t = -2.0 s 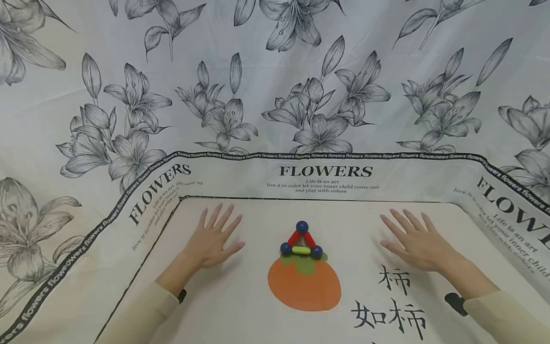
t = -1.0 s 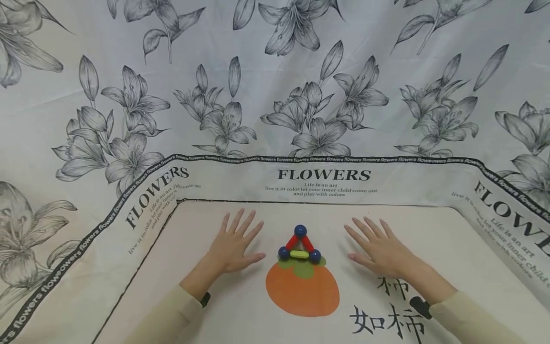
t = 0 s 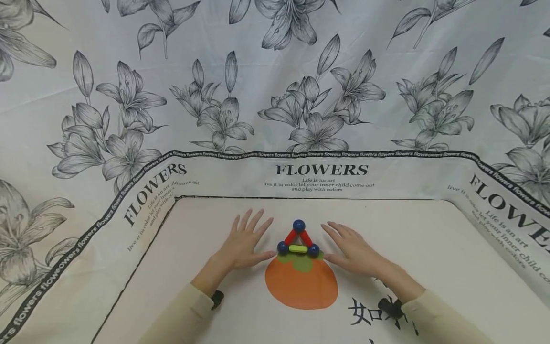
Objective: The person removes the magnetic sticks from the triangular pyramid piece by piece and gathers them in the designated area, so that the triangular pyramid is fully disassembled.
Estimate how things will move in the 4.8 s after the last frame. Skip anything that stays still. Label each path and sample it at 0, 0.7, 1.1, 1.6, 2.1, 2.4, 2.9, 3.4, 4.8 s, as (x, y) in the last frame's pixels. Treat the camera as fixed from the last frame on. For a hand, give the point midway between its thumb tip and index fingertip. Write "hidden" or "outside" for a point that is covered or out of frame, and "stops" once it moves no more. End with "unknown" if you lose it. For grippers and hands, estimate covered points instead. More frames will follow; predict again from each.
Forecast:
dark blue magnetic ball: (298, 226) (298, 226) (298, 226) (298, 225) (299, 224) (298, 224) (288, 219) (274, 222) (261, 242)
dark blue magnetic ball: (282, 248) (282, 248) (282, 248) (282, 248) (282, 248) (282, 248) (281, 249) (281, 254) (287, 260)
dark blue magnetic ball: hidden hidden hidden hidden hidden hidden (295, 226) (290, 229) (287, 234)
red magnetic stick: (290, 237) (290, 237) (290, 237) hidden hidden hidden (286, 237) (277, 237) (274, 252)
red magnetic stick: (306, 239) (306, 239) (306, 237) (306, 236) (306, 234) (306, 233) (311, 234) (315, 234) (328, 243)
light blue magnetic stick: hidden hidden hidden hidden hidden hidden hidden (282, 226) (275, 239)
left hand: (283, 234) (292, 231) (301, 226) (312, 224) (312, 224) (311, 223) (301, 218) (285, 221) (272, 243)
right hand: (331, 240) (319, 239) (314, 240) (311, 239) (309, 238) (309, 238) (315, 239) (319, 240) (332, 245)

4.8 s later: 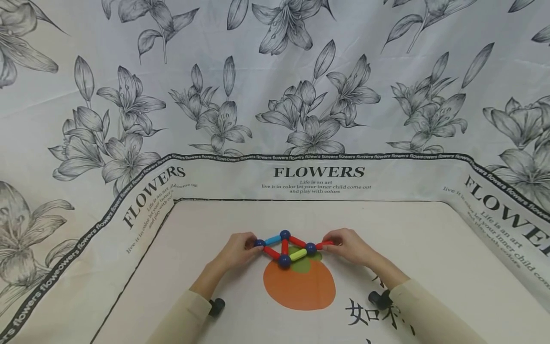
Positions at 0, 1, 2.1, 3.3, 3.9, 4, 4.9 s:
right hand: (329, 246) (331, 250) (297, 249) (280, 258) (281, 257) (282, 257) (284, 244)

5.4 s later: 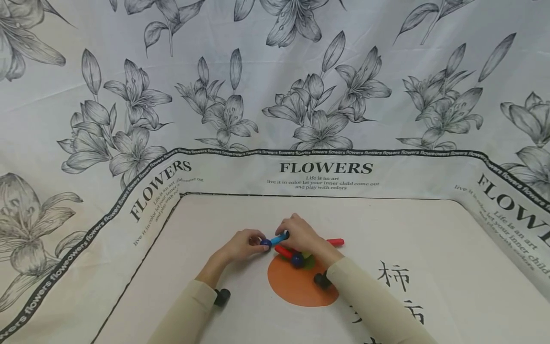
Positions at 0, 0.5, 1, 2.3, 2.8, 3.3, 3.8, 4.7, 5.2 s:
dark blue magnetic ball: (266, 244) (266, 245) (264, 245) (285, 210) stops
left hand: (276, 244) (277, 245) (275, 245) (295, 211) (294, 208) (280, 214) (283, 238) (291, 259) (290, 261)
right hand: (286, 239) (287, 239) (293, 234) (299, 261) (300, 261) (301, 262) stops

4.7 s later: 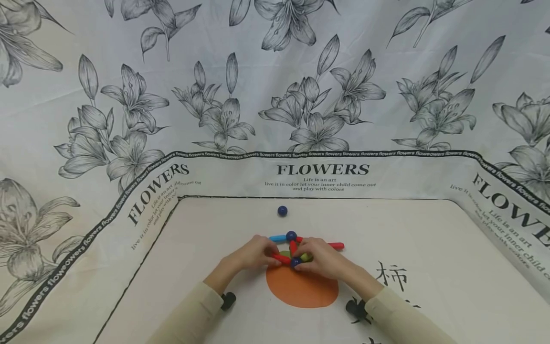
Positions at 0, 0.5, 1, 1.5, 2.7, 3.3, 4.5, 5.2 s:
red magnetic stick: (282, 258) (281, 259) (266, 241) (263, 216) (257, 218) stops
light blue magnetic stick: (278, 238) (278, 238) (278, 238) (278, 238) (278, 238) (277, 238) (273, 235) (247, 232)
left hand: (289, 260) (289, 262) (273, 245) (271, 220) (268, 230) (283, 238) (280, 237) (253, 233)
right hand: (302, 264) (302, 264) (301, 264) (302, 264) (303, 249) (298, 236) (300, 237) (303, 239)

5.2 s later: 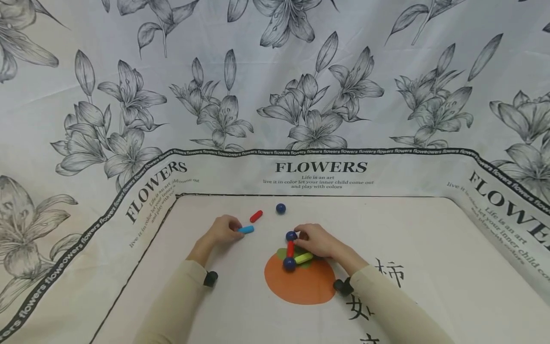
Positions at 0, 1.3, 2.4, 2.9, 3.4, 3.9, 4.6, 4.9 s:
dark blue magnetic ball: (289, 264) (289, 262) (280, 258) (272, 254) (273, 255) (273, 255) (274, 259) (272, 250)
left hand: (252, 231) (300, 265) (290, 260) (285, 256) (285, 256) (285, 256) (286, 261) (284, 252)
right hand: (302, 236) (307, 260) (310, 263) (307, 262) (294, 244) (290, 249) (294, 244) (301, 239)

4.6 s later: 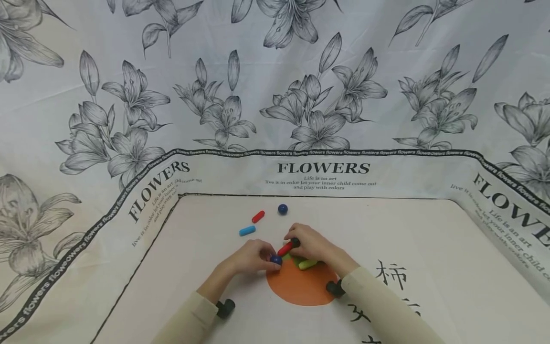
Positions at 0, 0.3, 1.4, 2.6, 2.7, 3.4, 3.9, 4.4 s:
dark blue magnetic ball: (276, 260) (274, 251) (297, 217) stops
red magnetic stick: (285, 248) (287, 247) (286, 249) (287, 248) (287, 248) (285, 250) (248, 246) (231, 246)
left hand: (288, 261) (286, 253) (305, 218) (293, 253) (293, 253) (291, 254) (256, 249) (238, 248)
right hand: (295, 245) (303, 240) (313, 248) (301, 240) stops

